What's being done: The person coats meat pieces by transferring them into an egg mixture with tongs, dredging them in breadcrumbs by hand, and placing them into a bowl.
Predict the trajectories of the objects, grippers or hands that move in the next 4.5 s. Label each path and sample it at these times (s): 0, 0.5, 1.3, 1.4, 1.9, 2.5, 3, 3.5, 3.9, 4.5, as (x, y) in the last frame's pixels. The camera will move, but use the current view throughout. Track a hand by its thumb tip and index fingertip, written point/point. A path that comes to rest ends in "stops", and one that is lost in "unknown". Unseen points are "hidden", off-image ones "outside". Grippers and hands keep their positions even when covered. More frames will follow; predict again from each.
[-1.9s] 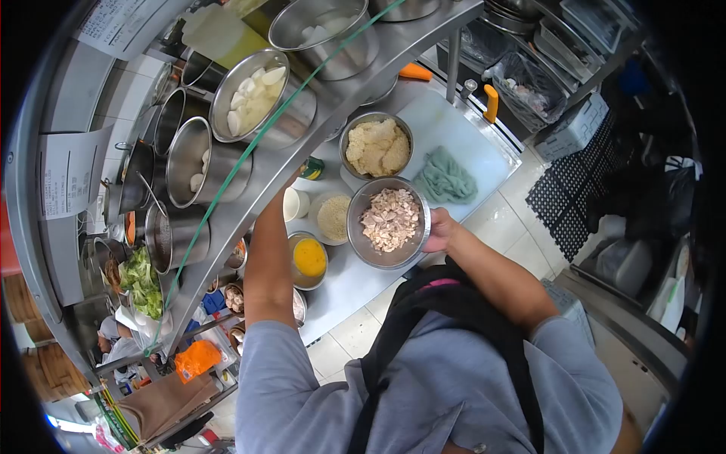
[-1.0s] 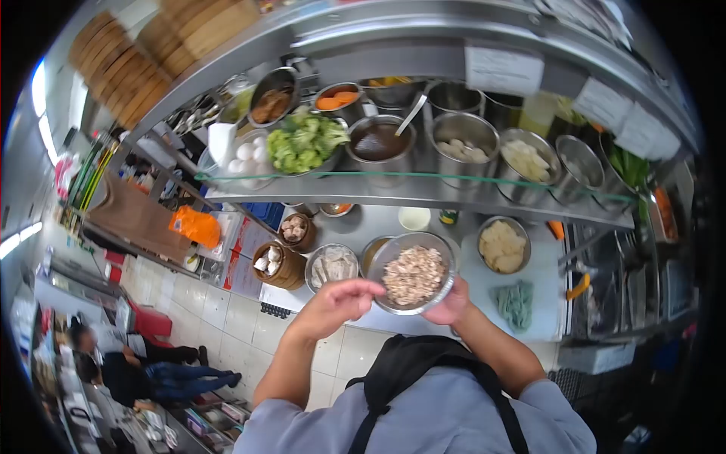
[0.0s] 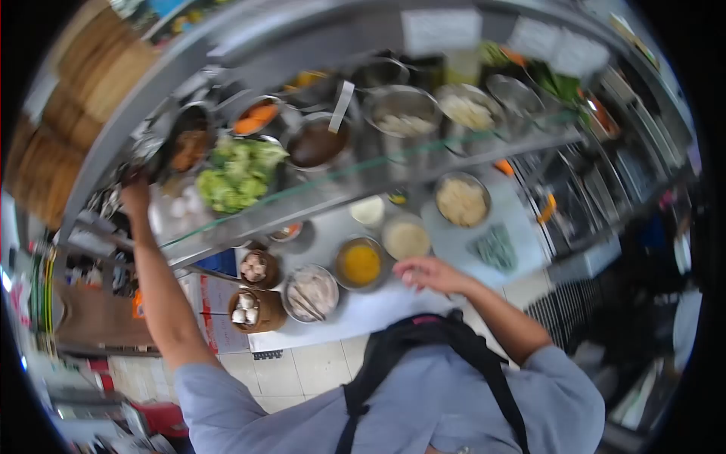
green cleaning cloth: (495, 247) (494, 239) (432, 299) (443, 290) (512, 221) (515, 227) stops
small metal tongs: (305, 303) (305, 303) (305, 303) (305, 303) (305, 303) (297, 302) (315, 306) (315, 296) (370, 291) (369, 287)
steel bowl of beaten egg: (360, 263) (360, 263) (360, 263) (360, 263) (360, 263) (360, 263) (359, 261) (372, 280) stops
pale meat slice: hidden hidden hidden hidden hidden hidden (318, 291) (325, 281) (380, 283) (381, 279)
left hand: (140, 172)/(136, 166) (288, 365)/(286, 363) (436, 302)/(439, 297) (451, 292)/(457, 287) (441, 305)/(440, 301) (310, 312)/(297, 313) (317, 315)/(313, 320) (311, 304)/(309, 306) (365, 297)/(359, 298) (364, 292)/(358, 297)
right hand: (408, 277)/(399, 269) (487, 254)/(491, 241) (450, 309)/(439, 301) (459, 295)/(450, 288) (508, 239)/(504, 223) (446, 287)/(442, 283) (376, 275)/(379, 282) (390, 293)/(393, 295) (416, 277)/(416, 282) (480, 224)/(481, 227)

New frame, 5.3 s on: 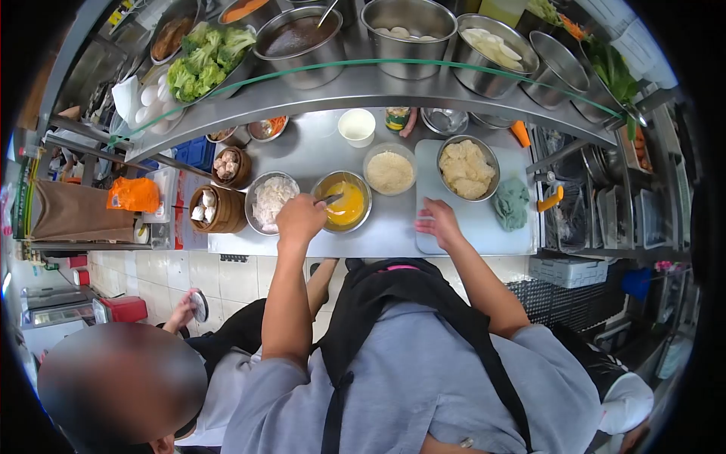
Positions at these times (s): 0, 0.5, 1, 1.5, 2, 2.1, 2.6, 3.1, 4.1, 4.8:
small metal tongs: (329, 200) (313, 214) (325, 220) (383, 216) (370, 217) (351, 216) (284, 216) (271, 220) stops
clear plastic tub of breadcrumbs: (389, 169) (395, 196) (393, 213) stops
pale meat slice: (339, 204) (330, 203) (338, 210) (399, 216) (398, 214) (398, 214) (389, 214) stops
left hand: (320, 205)/(314, 207) (304, 224)/(299, 226) (314, 227)/(310, 228) (367, 220)/(357, 225) (357, 225)/(360, 235) (338, 228)/(345, 235) (278, 228)/(290, 231) (266, 234)/(278, 237) (265, 229)/(277, 232) unknown
right hand: (427, 200)/(426, 206) (414, 207)/(420, 207) (476, 212)/(475, 214) (497, 195)/(498, 196) (485, 205)/(488, 201) (476, 202)/(480, 195) (398, 215)/(372, 205) (394, 218)/(383, 204) (388, 215)/(388, 199) (388, 221)/(387, 204)

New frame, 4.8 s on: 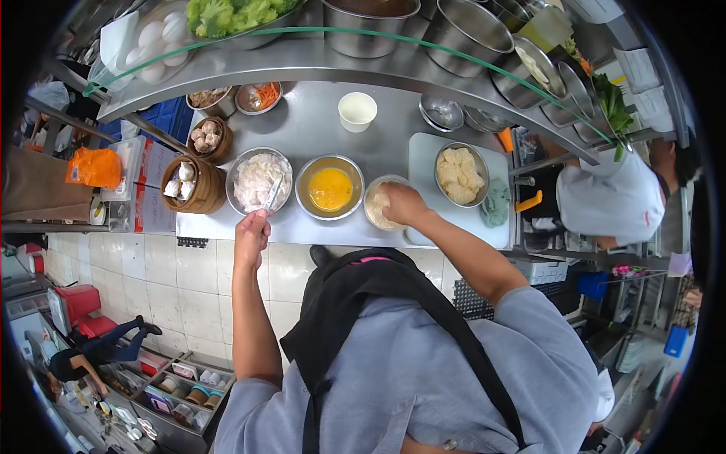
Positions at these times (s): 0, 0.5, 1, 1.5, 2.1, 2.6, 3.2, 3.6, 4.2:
small metal tongs: (265, 194) (263, 194) (247, 207) (244, 212) (243, 192) (320, 191) (330, 199) (329, 199) (323, 188)
pale meat slice: hidden hidden hidden (262, 198) (269, 187) (327, 196) (338, 198) (336, 196) (341, 178)
right hand: (384, 210)/(384, 192) (383, 209)/(385, 205) (391, 197)/(389, 188) (378, 212)/(383, 201) (392, 195)/(392, 192) (379, 214)/(379, 199) (381, 210)/(380, 207) (381, 212)/(381, 210) (392, 198)/(392, 189)

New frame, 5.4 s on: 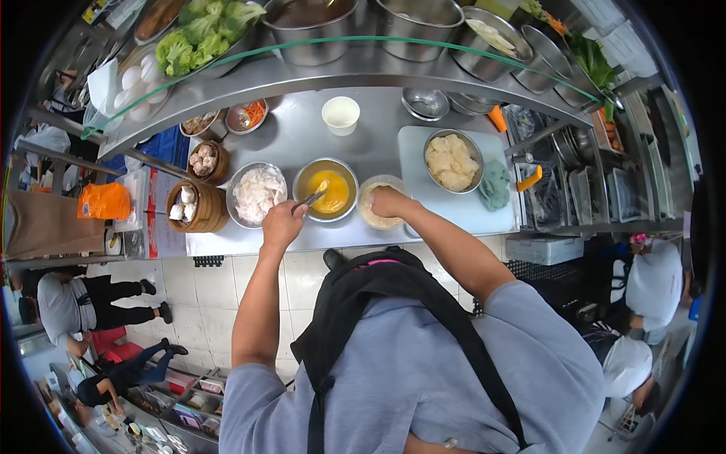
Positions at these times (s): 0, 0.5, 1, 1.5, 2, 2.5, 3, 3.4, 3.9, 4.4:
small metal tongs: (310, 200) (307, 201) (308, 199) (301, 202) (302, 204) (299, 203) (302, 200) (301, 200) (301, 200) (371, 202)
pale meat slice: (373, 204) (371, 198) (371, 204) (375, 203) (438, 162) (436, 161) (441, 166) (439, 162) (441, 164) hidden
pale meat slice: (322, 187) (320, 189) (321, 187) (316, 188) (316, 190) (311, 189) (313, 186) (312, 186) (312, 184) (385, 193)
left hand: (305, 208)/(298, 211) (302, 210)/(296, 211) (303, 207)/(297, 210) (296, 210)/(290, 212) (297, 211)/(291, 213) (293, 213)/(288, 216) (295, 210)/(290, 212) (294, 211)/(289, 213) (293, 208)/(290, 212) (362, 210)/(350, 207)
right hand: (375, 205)/(377, 205) (381, 202)/(379, 190) (375, 213)/(377, 203) (381, 201)/(381, 192) (440, 158)/(446, 150) (436, 161)/(440, 160) (425, 165)/(431, 168) (439, 158)/(445, 157) (438, 158)/(439, 157) (417, 174)/(418, 171)

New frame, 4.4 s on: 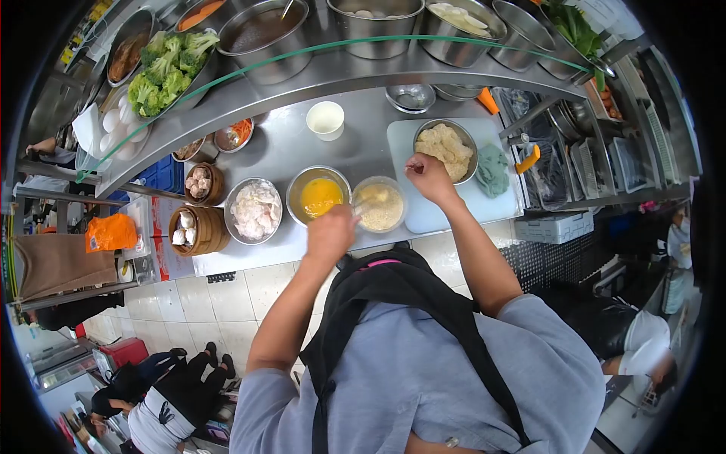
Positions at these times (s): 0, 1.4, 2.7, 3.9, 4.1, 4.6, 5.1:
small metal tongs: (362, 207) (262, 222) stops
left hand: (354, 216)/(342, 214) (263, 227)/(260, 233) stops
right hand: (407, 171)/(408, 168) (366, 211)/(369, 210) (371, 216)/(372, 204) (367, 203)/(369, 200) (366, 202)/(368, 200) (381, 210)/(383, 209) (371, 214)/(372, 205)

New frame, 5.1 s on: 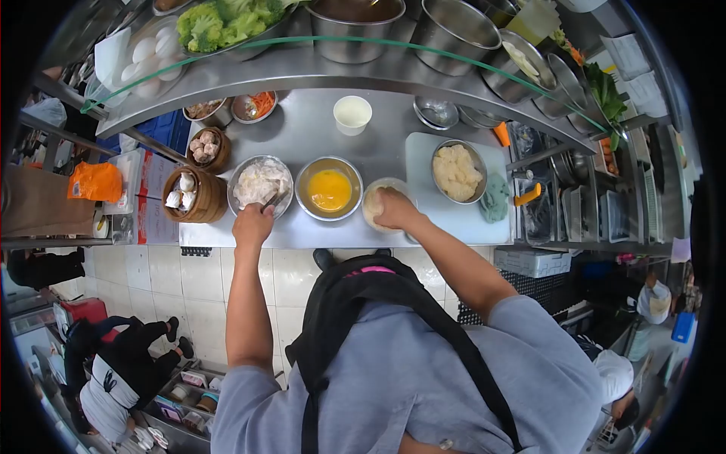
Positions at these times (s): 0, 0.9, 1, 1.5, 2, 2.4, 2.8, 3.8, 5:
right hand: (379, 216)/(381, 206) (385, 213)/(387, 212) (384, 211)/(387, 210) (379, 212)/(380, 207) (388, 203)/(387, 188) (386, 216)/(387, 214) (377, 208)/(380, 207) (380, 210)/(381, 195) (381, 214)/(378, 200)

